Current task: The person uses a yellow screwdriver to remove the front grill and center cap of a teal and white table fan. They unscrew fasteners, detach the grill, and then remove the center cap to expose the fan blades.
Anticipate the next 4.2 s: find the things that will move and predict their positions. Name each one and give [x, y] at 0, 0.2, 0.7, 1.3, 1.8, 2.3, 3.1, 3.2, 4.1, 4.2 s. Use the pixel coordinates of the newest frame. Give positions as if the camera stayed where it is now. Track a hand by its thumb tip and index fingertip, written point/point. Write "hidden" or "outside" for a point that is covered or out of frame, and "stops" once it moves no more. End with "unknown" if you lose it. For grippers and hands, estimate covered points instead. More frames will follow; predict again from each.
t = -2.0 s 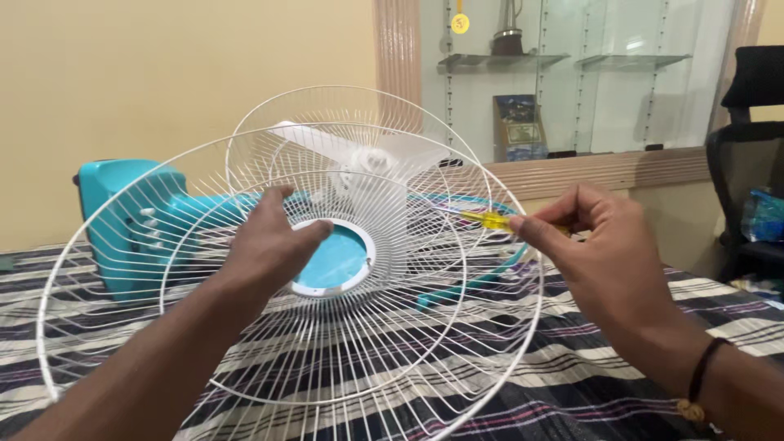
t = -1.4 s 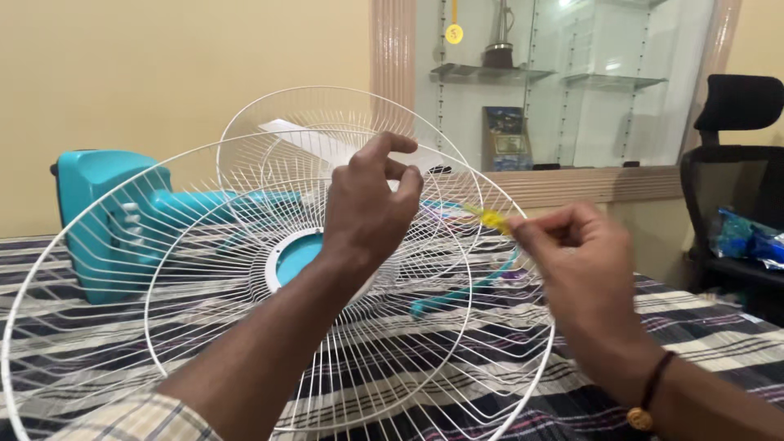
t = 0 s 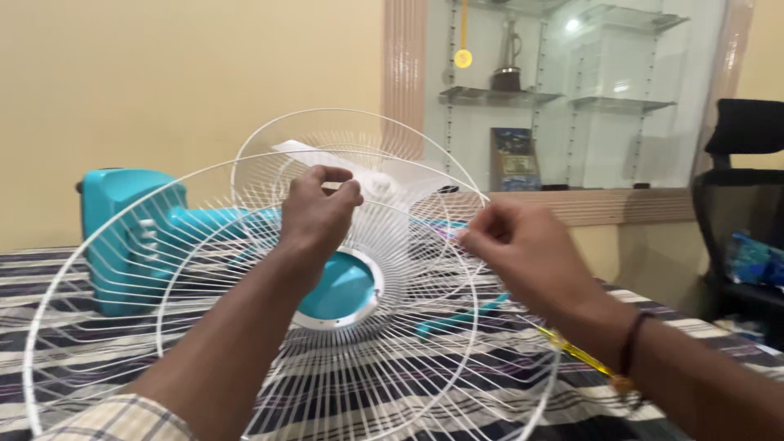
white wire fan grill with teal cap: [336, 287] [342, 296] [344, 292] [357, 256] stops
small metal screw: [375, 294] [375, 294] [375, 294] [375, 294] [375, 294] [375, 294] [375, 294] [375, 294] [384, 267] [384, 266]
left hand: [353, 189]/[347, 176] [347, 188]/[339, 175] [352, 325]/[323, 249] [353, 342]/[301, 237] [382, 293]/[306, 208] [347, 261]/[298, 199] [326, 268]/[296, 200] [325, 267]/[295, 201] [299, 233]/[286, 201] [297, 231]/[287, 204]
right hand: [462, 237]/[476, 248] [396, 295]/[409, 282] [382, 316]/[400, 281] [400, 277]/[417, 254] [395, 275]/[414, 251] [396, 267]/[411, 247] [400, 273]/[400, 247] [400, 274]/[401, 248] [398, 273]/[399, 262] [397, 275]/[399, 266]

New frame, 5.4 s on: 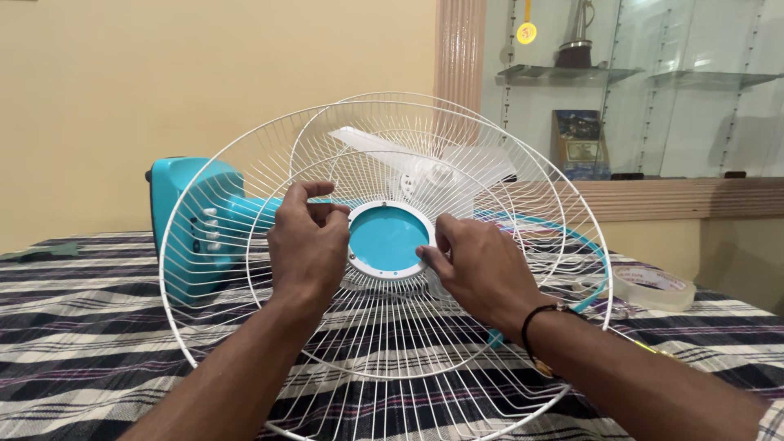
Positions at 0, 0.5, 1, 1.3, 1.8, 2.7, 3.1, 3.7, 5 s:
white wire fan grill with teal cap: [388, 240] [388, 239] [385, 238] [385, 237] [383, 240] [369, 233] [371, 231] [369, 231] [376, 233]
small metal screw: hidden hidden [427, 248] [428, 247] [481, 225] hidden hidden [631, 373] [631, 373]
left hand: [334, 215]/[327, 190] [338, 214]/[328, 190] [336, 212]/[325, 190] [339, 214]/[329, 193] [329, 232]/[330, 198] [369, 256]/[346, 215] [374, 262]/[350, 219] [374, 260]/[351, 219] [368, 248]/[339, 207]
right hand: [420, 251]/[446, 260] [429, 245]/[435, 250] [429, 242]/[436, 247] [435, 240]/[438, 244] [495, 219]/[487, 226] [603, 321]/[611, 323] [636, 381]/[636, 370] [629, 320]/[618, 311] [593, 246]/[594, 248]

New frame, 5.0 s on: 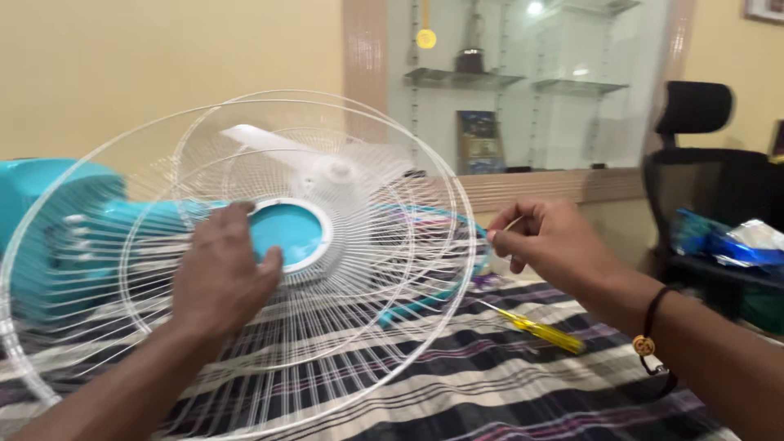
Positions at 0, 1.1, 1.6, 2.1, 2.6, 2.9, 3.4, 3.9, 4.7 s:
white wire fan grill with teal cap: [285, 236] [279, 239] [288, 239] [301, 240] [305, 240] stops
yellow screwdriver: [533, 327] [546, 184] [359, 190] [308, 153] [314, 162] [319, 171] [306, 162] [300, 156] [277, 151]
left hand: [276, 254]/[243, 210] [268, 254]/[238, 206] [309, 274]/[248, 201] [329, 282]/[233, 207] [333, 278]/[256, 195] [335, 294]/[254, 198] [335, 293]/[249, 199] stops
right hand: [494, 239]/[496, 241] [541, 190]/[543, 195] [384, 181]/[389, 189] [347, 133]/[362, 126] [350, 138]/[364, 125] [350, 147]/[365, 135] [337, 140]/[353, 126] [328, 135]/[340, 119] [296, 132]/[302, 118]

